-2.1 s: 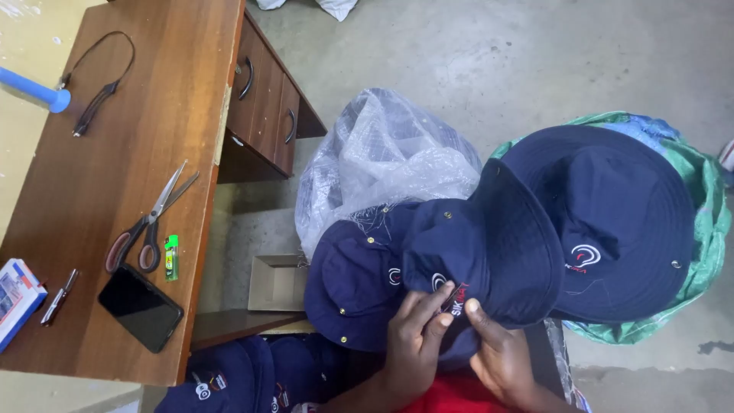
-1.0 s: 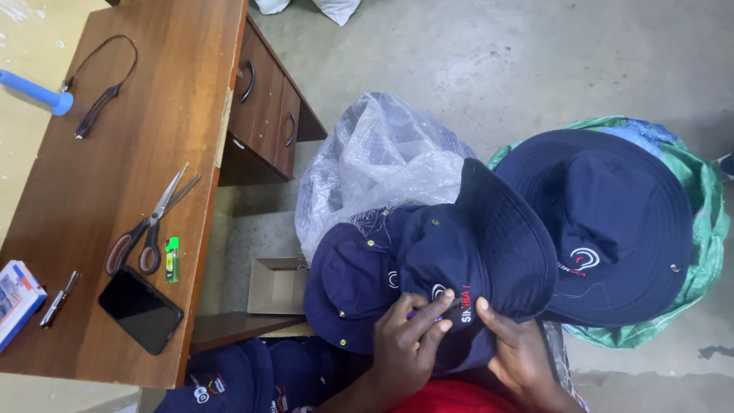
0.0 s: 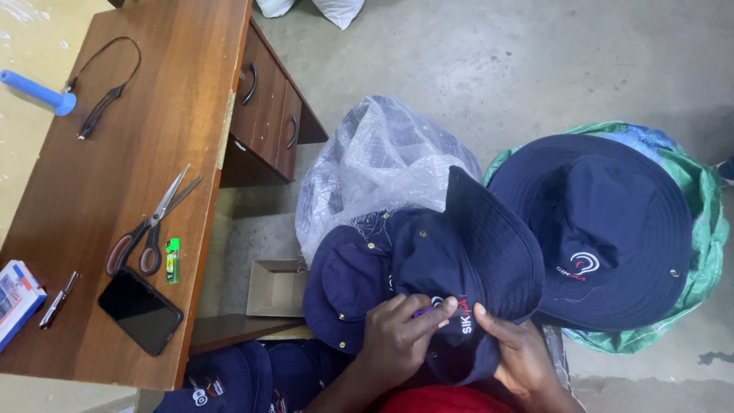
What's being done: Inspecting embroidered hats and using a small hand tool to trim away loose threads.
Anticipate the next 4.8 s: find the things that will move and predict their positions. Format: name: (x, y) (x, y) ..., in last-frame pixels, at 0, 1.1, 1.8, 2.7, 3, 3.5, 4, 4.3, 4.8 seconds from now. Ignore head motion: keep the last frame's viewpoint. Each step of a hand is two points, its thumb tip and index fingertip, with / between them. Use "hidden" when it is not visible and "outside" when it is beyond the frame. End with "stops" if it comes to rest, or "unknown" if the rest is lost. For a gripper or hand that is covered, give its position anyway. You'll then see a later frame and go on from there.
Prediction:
purple thread snips: (429, 311) (433, 308) (430, 324) (434, 326) (432, 323) (434, 318) (430, 318) (433, 324) (438, 325)
left hand: (442, 317)/(454, 302) (441, 312)/(446, 290) (444, 333)/(449, 305) (448, 335)/(453, 306) (448, 328)/(449, 303) (448, 319)/(454, 304) (445, 323)/(450, 303) (450, 331)/(453, 306) (451, 333)/(456, 308)
right hand: (474, 309)/(457, 289) (481, 305)/(479, 274) (476, 294)/(485, 264) (476, 296)/(487, 267) (480, 300)/(491, 264) (480, 299)/(486, 265) (485, 300)/(493, 267) (489, 296)/(508, 271) (488, 295)/(499, 263)

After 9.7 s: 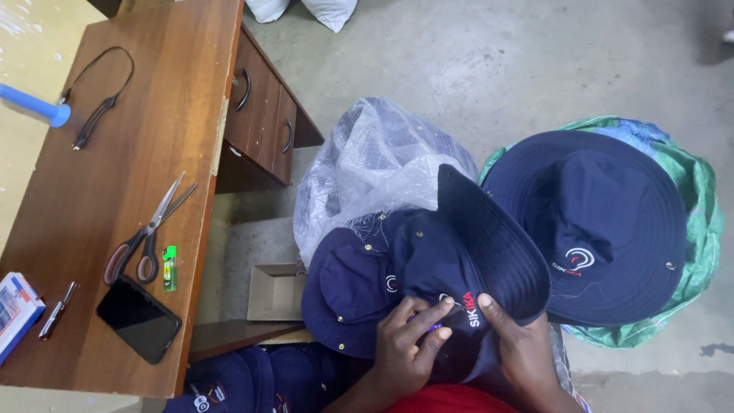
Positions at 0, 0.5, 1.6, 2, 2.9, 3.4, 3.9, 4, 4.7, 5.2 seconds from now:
navy embroidered bucket hat: (470, 268) (470, 269) (472, 269) (471, 268) (470, 268) (470, 273) (459, 273) (461, 274) (503, 264) (521, 247)
purple thread snips: (434, 322) (431, 322) (433, 321) (432, 320) (431, 313) (434, 316) (414, 306) (411, 304) (385, 290) (389, 306)
left hand: (447, 327)/(450, 300) (445, 328)/(449, 300) (446, 327)/(448, 299) (445, 326)/(449, 300) (444, 318)/(447, 300) (441, 313)/(451, 301) (432, 366)/(441, 392) (393, 304)/(390, 291) (388, 280)/(389, 251) (400, 305)/(407, 285)
right hand: (483, 298)/(491, 269) (482, 297)/(493, 268) (483, 298)/(493, 271) (482, 296)/(492, 272) (481, 299)/(492, 267) (483, 299)/(490, 268) (474, 313)/(477, 276) (476, 313)/(481, 275) (538, 297)/(525, 312) (547, 339)/(529, 289)

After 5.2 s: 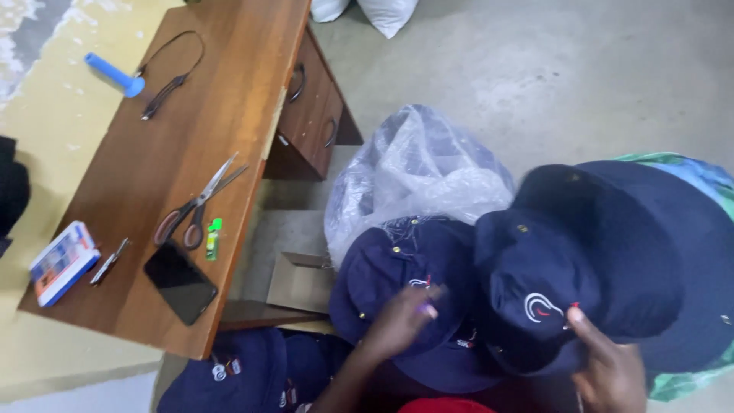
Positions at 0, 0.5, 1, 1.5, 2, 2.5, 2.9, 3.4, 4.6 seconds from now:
navy embroidered bucket hat: (568, 273) (554, 262) (534, 271) (531, 275) (523, 275) (516, 277) (516, 276) stops
purple thread snips: (427, 307) (314, 295) (203, 282) stops
green lighter: (213, 239) (213, 239) (212, 237) (442, 306) (471, 308) (471, 309) (471, 308) (482, 314) (486, 315)
left hand: (434, 310)/(442, 291) (211, 264)/(196, 257) (205, 248)/(202, 243) (453, 319)/(454, 304) (469, 288)/(476, 321) (467, 290)/(468, 321) (466, 288)/(469, 319) (474, 298)/(475, 326) (480, 301)/(466, 327)
right hand: (583, 371)/(572, 316) (601, 254)/(585, 258) (560, 351)/(534, 309) (534, 310)/(537, 279) (520, 336)/(518, 313) (512, 313)/(530, 286) (513, 314)/(528, 289) (511, 316)/(524, 293) (518, 315)/(516, 298)

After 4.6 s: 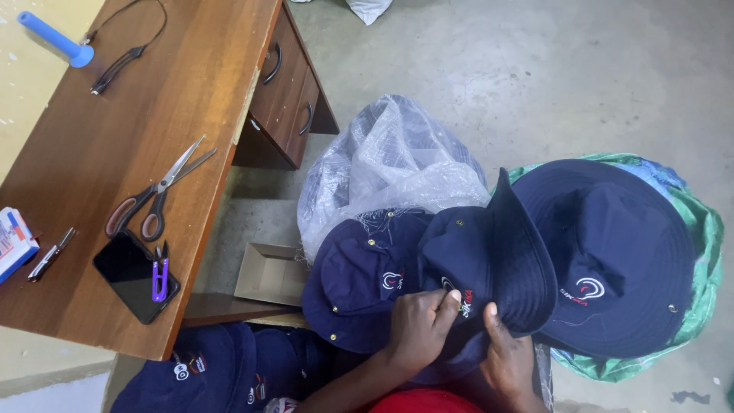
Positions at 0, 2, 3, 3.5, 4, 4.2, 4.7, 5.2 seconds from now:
navy embroidered bucket hat: (485, 264) (626, 242) (614, 255) stops
navy embroidered bucket hat: (364, 278) (370, 279) (380, 267) (465, 296) (456, 307) (443, 306) (511, 283) (453, 283)
green lighter: (461, 307) (401, 263) (394, 274) (506, 382) (419, 259) (409, 251) (400, 327) hidden
left hand: (455, 293)/(441, 319) (417, 272)/(398, 264) (424, 293)/(412, 285) (517, 401)/(514, 391) (434, 258)/(432, 245) (421, 254)/(415, 248) (404, 332)/(412, 309) (432, 385)/(444, 373)
right hand: (490, 306)/(488, 289) (662, 328)/(671, 292) (519, 355)/(509, 337) unknown

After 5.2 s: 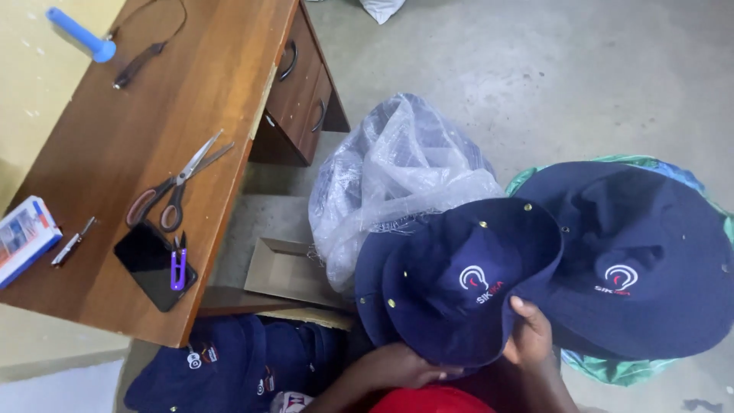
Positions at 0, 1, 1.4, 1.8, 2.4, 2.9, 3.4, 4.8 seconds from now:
navy embroidered bucket hat: (468, 281) (457, 294) (477, 283) (496, 281) (477, 295) stops
purple thread snips: (178, 264) (178, 264) (178, 264) (179, 257) (442, 320) (446, 297) (445, 297) (462, 308)
left hand: (445, 381)/(457, 369) (450, 312)/(460, 271) (398, 270)/(402, 251) (187, 258)/(172, 254) (444, 333)/(461, 310) (451, 310)/(466, 295) (451, 307)/(465, 295) (460, 311)/(469, 293)
right hand: (516, 299)/(497, 281) (498, 318)/(494, 301) (529, 345)/(510, 321) (526, 327)/(512, 309) (488, 322)/(485, 295) (500, 313)/(490, 295) (504, 310)/(498, 295) (493, 323)/(492, 297)

